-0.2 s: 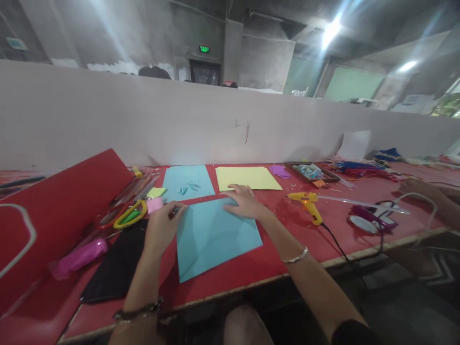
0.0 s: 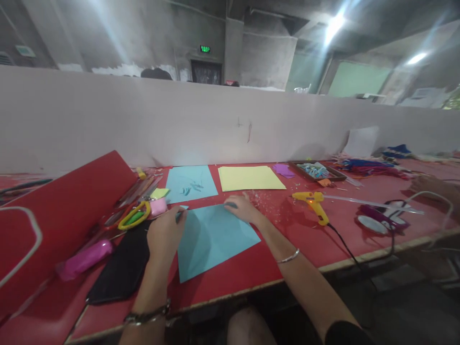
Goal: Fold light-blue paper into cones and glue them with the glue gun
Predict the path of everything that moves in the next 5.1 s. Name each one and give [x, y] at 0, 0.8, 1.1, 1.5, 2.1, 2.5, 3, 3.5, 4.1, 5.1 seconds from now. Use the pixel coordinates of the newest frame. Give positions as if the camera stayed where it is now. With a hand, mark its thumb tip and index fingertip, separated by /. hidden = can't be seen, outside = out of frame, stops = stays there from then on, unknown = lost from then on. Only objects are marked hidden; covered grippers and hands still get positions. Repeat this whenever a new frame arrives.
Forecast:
light-blue paper sheet: [214, 238] [218, 254] [221, 248] [220, 250] [220, 250] [221, 262] [220, 264] [222, 258] [207, 260] [233, 292]
left hand: [185, 212]/[184, 212] [205, 218]/[205, 224] [191, 226]/[192, 233] [180, 222]/[182, 227] [192, 222]/[191, 227] [202, 230]/[199, 240] [204, 225]/[197, 238] [199, 226]/[199, 236] [188, 231]/[183, 241] [215, 228]/[216, 238]
right hand: [224, 206]/[222, 206] [218, 212]/[218, 217] [225, 209]/[227, 213] [226, 209]/[228, 213] [228, 210]/[228, 214] [217, 218]/[215, 220] [222, 216]/[222, 221] [233, 206]/[234, 210] [234, 193]/[227, 209] [216, 227]/[223, 226]

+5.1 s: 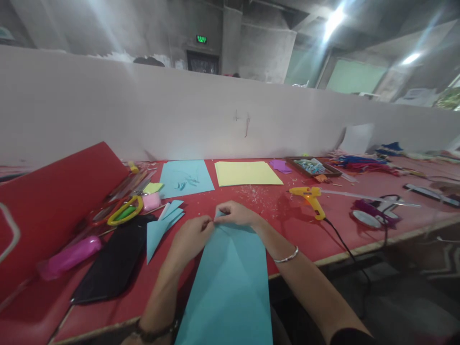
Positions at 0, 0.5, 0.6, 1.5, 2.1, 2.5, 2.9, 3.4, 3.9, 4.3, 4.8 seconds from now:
light-blue paper sheet: [230, 287] [237, 272] [236, 259] [223, 234] [218, 236] [227, 242] [233, 244] [219, 244] [197, 237] [211, 251] [217, 256]
left hand: [211, 223]/[212, 233] [213, 226]/[212, 233] [211, 226]/[209, 235] [191, 207]/[183, 201] [193, 215]/[193, 218] [204, 217]/[206, 219] [206, 214]/[206, 222] [193, 213]/[194, 216] [165, 214]/[167, 216] [184, 226]/[186, 227] [188, 229]/[191, 232]
right hand: [212, 222]/[220, 221] [223, 204]/[228, 206] [227, 196]/[232, 200] [239, 184]/[243, 190] [234, 188]/[233, 187] [216, 204]/[210, 206] [213, 212]/[213, 216] [231, 199]/[229, 202] [244, 187]/[241, 191] [235, 194]/[230, 192] [227, 184]/[226, 180]

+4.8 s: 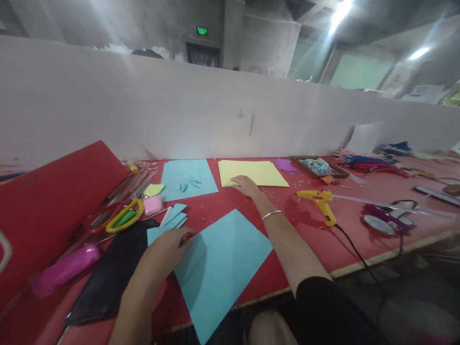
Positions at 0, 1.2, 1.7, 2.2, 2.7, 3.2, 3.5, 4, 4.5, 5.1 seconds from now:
left hand: [191, 236]/[195, 239] [204, 233]/[205, 230] [204, 233]/[204, 230] [205, 233]/[204, 230] [205, 233]/[205, 229] [206, 234]/[209, 228] stops
right hand: [231, 185]/[230, 181] [229, 194]/[227, 190] [227, 192]/[227, 190] [230, 195]/[228, 189] [231, 193]/[229, 189] [216, 195]/[226, 187] [214, 196]/[225, 186] [215, 194]/[225, 186] [218, 193]/[226, 187] [227, 189]/[228, 185]

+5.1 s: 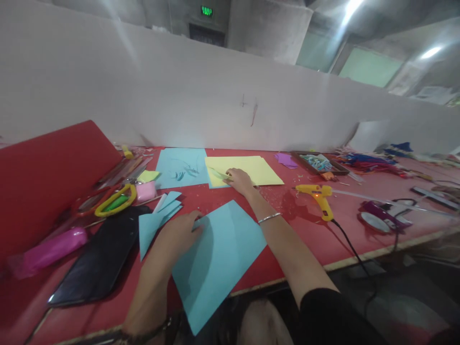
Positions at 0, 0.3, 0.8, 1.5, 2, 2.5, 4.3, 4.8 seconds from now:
light-blue paper sheets: [217, 187] [217, 187] [217, 187] [217, 187] [217, 187] [217, 187] [227, 178] [229, 172]
left hand: [200, 226]/[203, 219] [198, 225]/[202, 219] [198, 224]/[202, 219] [221, 193]/[219, 172] [220, 160]/[216, 160] [218, 169]/[214, 167] [220, 182]/[216, 179] [224, 172]/[220, 157]
right hand: [224, 181]/[225, 176] [230, 182]/[227, 175] [234, 178]/[232, 172] [236, 172]/[236, 175] [231, 176]/[231, 174] [235, 172]/[232, 178] [236, 172]/[236, 179] [241, 170]/[239, 158]

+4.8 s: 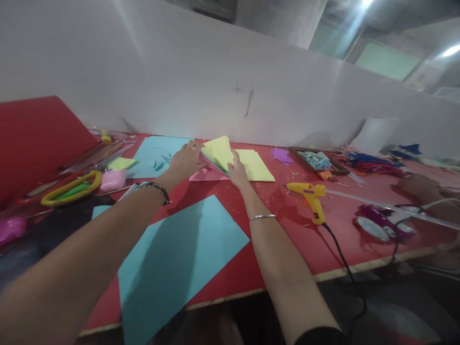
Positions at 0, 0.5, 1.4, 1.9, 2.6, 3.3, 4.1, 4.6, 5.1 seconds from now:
stack of yellow paper: [239, 161] [235, 162] [236, 161] [236, 161] [235, 159] [239, 158] [244, 159] [228, 160] [194, 174]
light-blue paper sheets: [215, 165] [214, 164] [211, 163] [208, 160] [210, 165] [212, 166] [213, 137] [213, 109] [221, 143]
right hand: [228, 164]/[227, 150] [216, 170]/[214, 171] [217, 171]/[214, 169] [217, 170]/[215, 169] [223, 167]/[217, 163] [232, 164]/[222, 156] [233, 165]/[222, 151] [218, 175]/[212, 176] [217, 173]/[226, 178]

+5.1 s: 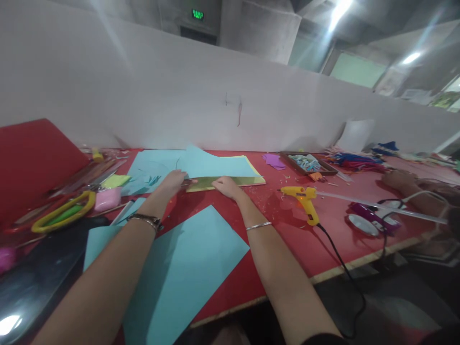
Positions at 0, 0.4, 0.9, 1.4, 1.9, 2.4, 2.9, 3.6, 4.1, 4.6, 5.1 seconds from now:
light-blue paper sheets: [216, 154] [221, 171] [223, 170] [222, 171] [223, 172] [224, 171] [224, 172] [224, 171] [224, 171] [227, 171] [228, 169]
right hand: [213, 183]/[222, 187] [225, 169]/[227, 179] [200, 190]/[203, 181] [200, 187]/[205, 181] [207, 179]/[206, 182] [204, 182]/[206, 181] [202, 184]/[207, 180] [201, 189]/[206, 180] [204, 188]/[210, 177] [217, 177]/[215, 180] [220, 174]/[219, 182]

